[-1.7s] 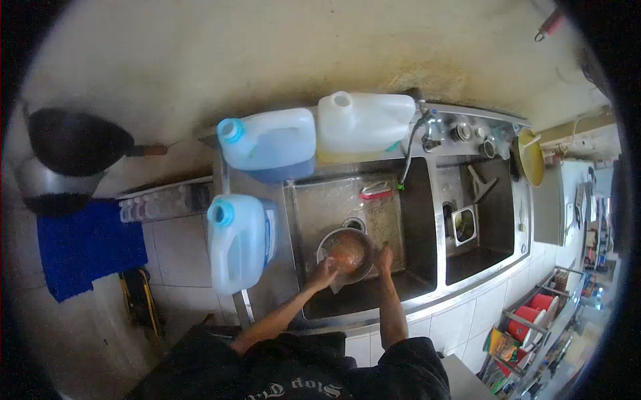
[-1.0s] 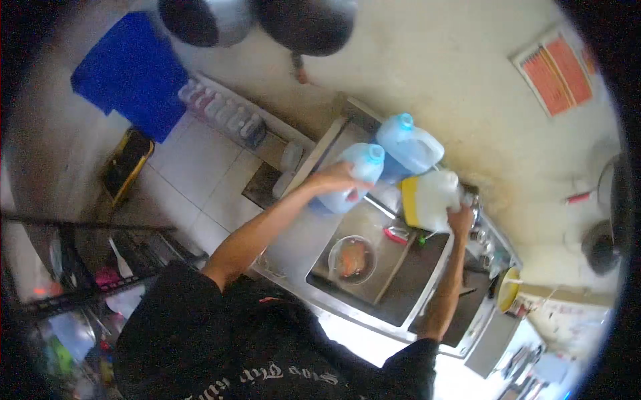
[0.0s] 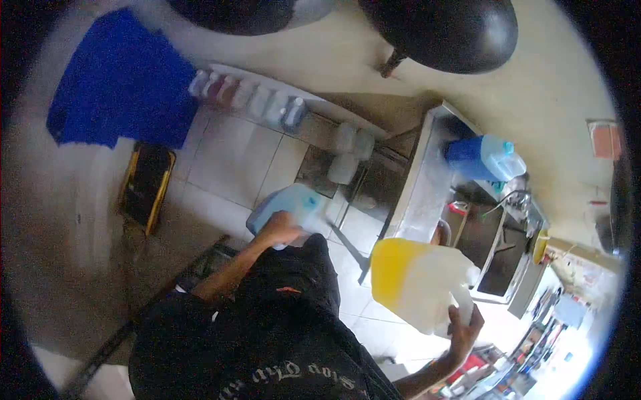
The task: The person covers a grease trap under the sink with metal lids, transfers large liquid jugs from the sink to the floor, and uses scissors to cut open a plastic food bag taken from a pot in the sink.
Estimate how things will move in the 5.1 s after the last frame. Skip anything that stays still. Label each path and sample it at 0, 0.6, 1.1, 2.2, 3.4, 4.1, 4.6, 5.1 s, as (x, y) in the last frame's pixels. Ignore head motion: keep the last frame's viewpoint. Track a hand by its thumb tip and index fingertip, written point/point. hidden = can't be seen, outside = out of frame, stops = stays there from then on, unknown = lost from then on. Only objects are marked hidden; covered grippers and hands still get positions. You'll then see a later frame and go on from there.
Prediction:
light blue jug with a little blue liquid: (287, 212) (290, 148) (310, 129) (312, 121) stops
white jug of yellow liquid: (423, 284) (327, 168) (330, 132) stops
light blue jug half full of dark blue liquid: (485, 160) (485, 160) (485, 160) (485, 160) (317, 174) (329, 162) stops
left hand: (298, 230)/(294, 224) (294, 150)/(294, 152) (306, 137)/(306, 132) (284, 168)/(283, 165) (210, 161)/(210, 164) (210, 194)/(207, 196) (210, 170)/(212, 170) (279, 164)/(275, 161)
right hand: (453, 307)/(459, 303) (328, 172)/(334, 168) (325, 131)/(331, 131) (520, 163)/(526, 145) (312, 177)/(320, 177) (322, 167)/(329, 166) (310, 210)/(318, 213) (288, 309)/(287, 307)

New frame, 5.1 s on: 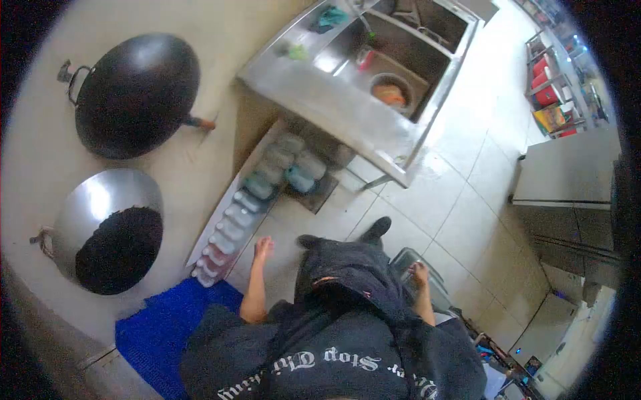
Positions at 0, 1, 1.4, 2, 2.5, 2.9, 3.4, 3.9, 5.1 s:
clear and orange plastic food bag: (389, 95) (389, 95) (389, 95) (389, 95) (389, 95) (389, 95) (389, 95) (389, 95) (393, 53)
left hand: (269, 236)/(269, 237) (412, 126)/(394, 117) (340, 64)/(332, 66) (379, 47)/(369, 42) (335, 32)/(324, 31) (384, 35)/(384, 38) (373, 36)/(375, 36) (369, 39)/(368, 40) (395, 50)/(392, 56)
right hand: (414, 263)/(413, 263) (499, 147)/(496, 145) (507, 128)/(505, 128) (511, 78)/(511, 76) (464, 23)/(462, 19) (415, 0)/(411, 0) outside (373, 35)/(374, 39) (407, 86)/(400, 86)

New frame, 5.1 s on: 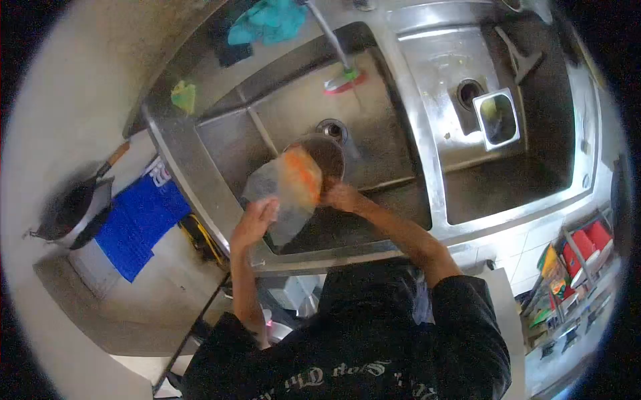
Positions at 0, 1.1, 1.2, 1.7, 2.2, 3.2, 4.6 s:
clear and orange plastic food bag: (287, 190) (290, 200) (290, 199) (302, 194) (318, 165) (330, 133) (331, 126)
round metal pot: (317, 165) (334, 171) (335, 159) (340, 132) stops
black-handled scissors: hidden hidden hidden hidden hidden (578, 59) (551, 119)
left hand: (275, 206)/(274, 201) (243, 237)/(245, 246) (251, 237)/(252, 246) (275, 219)/(275, 229) (288, 180)/(290, 191) (339, 184)/(321, 167) (328, 125)/(328, 118)
right hand: (323, 199)/(315, 192) (332, 191)/(335, 186) (335, 199)/(336, 189) (338, 174)/(321, 168) (346, 150)/(329, 152) (575, 59)/(579, 69) (543, 122)/(540, 108)

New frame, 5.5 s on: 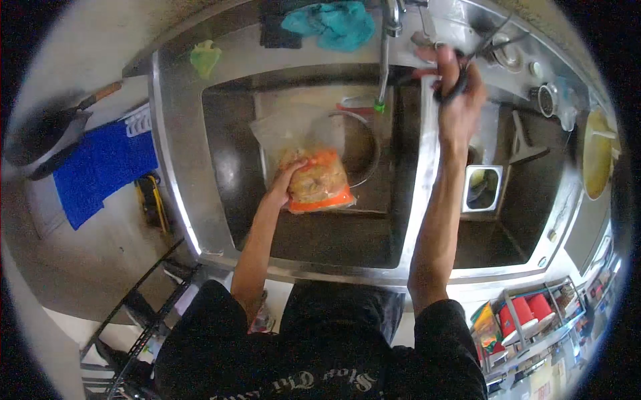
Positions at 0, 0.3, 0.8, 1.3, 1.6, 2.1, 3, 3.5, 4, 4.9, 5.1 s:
clear and orange plastic food bag: (309, 168) (293, 189) (282, 206) (274, 207) stops
black-handled scissors: (469, 64) (347, 174) (329, 192) (342, 196) (340, 186) (340, 182) (338, 182) (342, 181) (346, 181) (338, 184) (338, 184)
left hand: (303, 161)/(306, 161) (291, 180)/(290, 176) (266, 214)/(271, 208) (258, 225)/(258, 205) (255, 225)/(251, 204) (256, 221)/(255, 205) (255, 223)/(255, 206) (253, 224)/(254, 207) (255, 221)/(255, 203) (250, 220)/(255, 206) (257, 224)/(254, 204)
right hand: (432, 59)/(433, 60) (328, 181)/(336, 173) (307, 202)/(308, 197) (339, 202)/(345, 216) (339, 192)/(346, 205) (337, 184)/(342, 198) (334, 184)/(341, 199) (340, 183)/(342, 197) (344, 182)/(346, 197) (333, 188)/(338, 201) (333, 188)/(339, 199)

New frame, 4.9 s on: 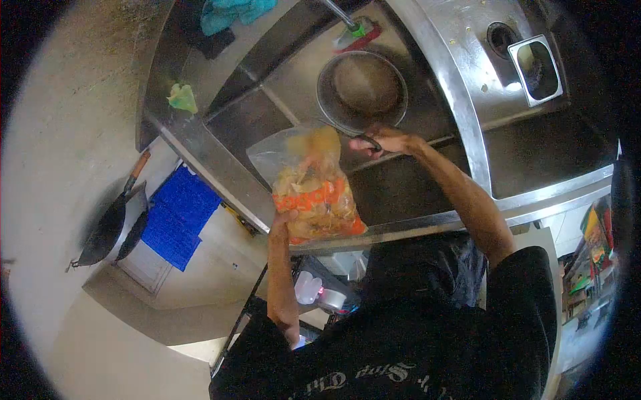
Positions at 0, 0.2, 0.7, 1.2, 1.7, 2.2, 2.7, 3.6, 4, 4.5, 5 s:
clear and orange plastic food bag: (311, 187) (310, 187) (300, 199) (311, 199) (335, 206) (340, 204) (355, 220) (364, 179) (365, 160) (400, 208) hidden
black-handled scissors: (359, 137) (359, 137) (395, 131) (356, 170) (386, 140) (490, 135) (408, 224) (402, 150) (424, 133) hidden hidden
left hand: (290, 211)/(297, 194) (296, 214)/(294, 192) (277, 222)/(288, 209) (298, 215)/(304, 202) (313, 217)/(319, 204) (318, 221)/(325, 209) (262, 224)/(283, 198) (353, 181)/(356, 176) (345, 163)/(342, 156) (409, 207)/(390, 194) (465, 338)/(469, 333)
right hand: (351, 146)/(371, 153) (351, 145)/(370, 152) (386, 152)/(404, 136) (353, 176)/(350, 164) (384, 154)/(385, 147) (477, 169)/(484, 157) (394, 247)/(376, 216) (398, 169)/(405, 147) (411, 144)/(414, 143) (445, 299)/(450, 294) (374, 304)/(372, 301)

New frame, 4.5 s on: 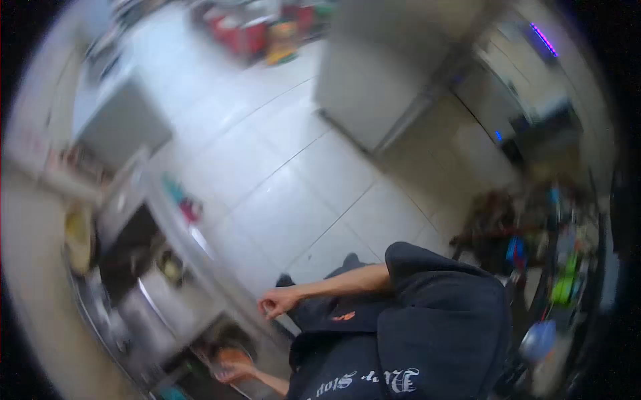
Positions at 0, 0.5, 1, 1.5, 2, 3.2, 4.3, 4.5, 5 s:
small pink lighter: hidden hidden hidden hidden hidden (500, 60) (514, 80) (517, 87) (513, 93)
left hand: (219, 360)/(213, 370) (381, 179)/(374, 179) (387, 226)/(379, 228) (468, 116)/(465, 116) (478, 106)/(475, 108) (499, 64)/(500, 64) (514, 79)/(514, 80) (518, 86)/(517, 87) (513, 93)/(512, 95)
right hand: (272, 314)/(267, 310) (470, 263)/(470, 265) (460, 226)/(459, 231) (482, 176)/(479, 178) (502, 144)/(499, 146) (515, 105)/(514, 107) (502, 93)/(501, 95) (510, 91)/(509, 93) (513, 91)/(513, 92)

